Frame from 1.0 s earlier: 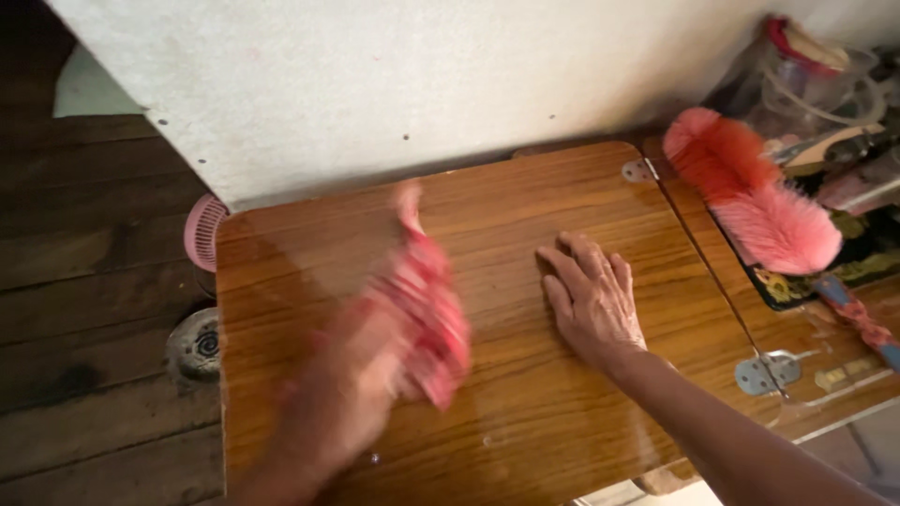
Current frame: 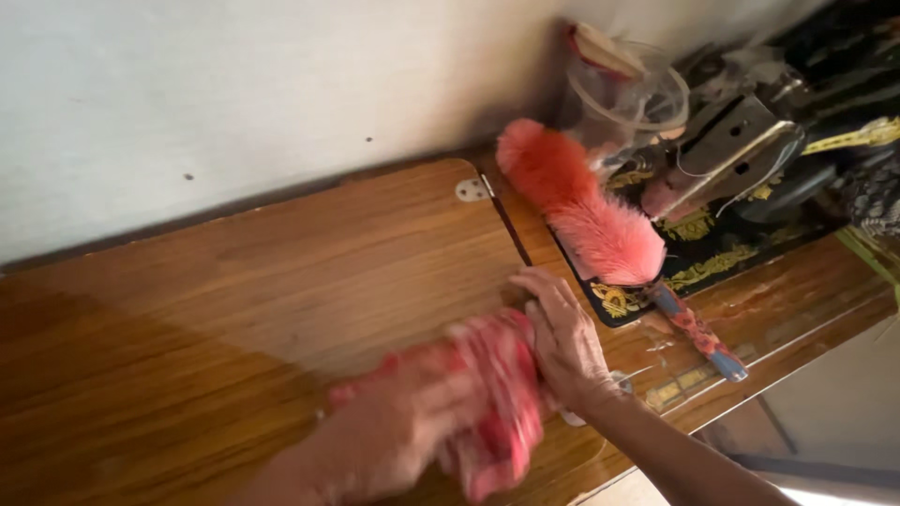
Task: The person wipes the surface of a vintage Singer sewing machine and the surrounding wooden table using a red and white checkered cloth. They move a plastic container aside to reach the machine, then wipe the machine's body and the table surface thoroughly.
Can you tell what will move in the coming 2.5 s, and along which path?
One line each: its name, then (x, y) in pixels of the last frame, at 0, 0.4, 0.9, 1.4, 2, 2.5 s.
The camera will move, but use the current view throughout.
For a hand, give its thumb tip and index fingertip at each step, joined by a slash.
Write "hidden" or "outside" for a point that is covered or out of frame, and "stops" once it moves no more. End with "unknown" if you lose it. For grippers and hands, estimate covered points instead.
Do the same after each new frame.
red and white checkered cloth: (485, 394) (407, 232) (410, 226) (397, 225) (404, 280) (383, 276)
left hand: (431, 401)/(466, 378) (392, 281)/(410, 246) (393, 269)/(409, 239) (394, 263)/(410, 241) (370, 293)/(393, 284) (363, 310)/(392, 294)

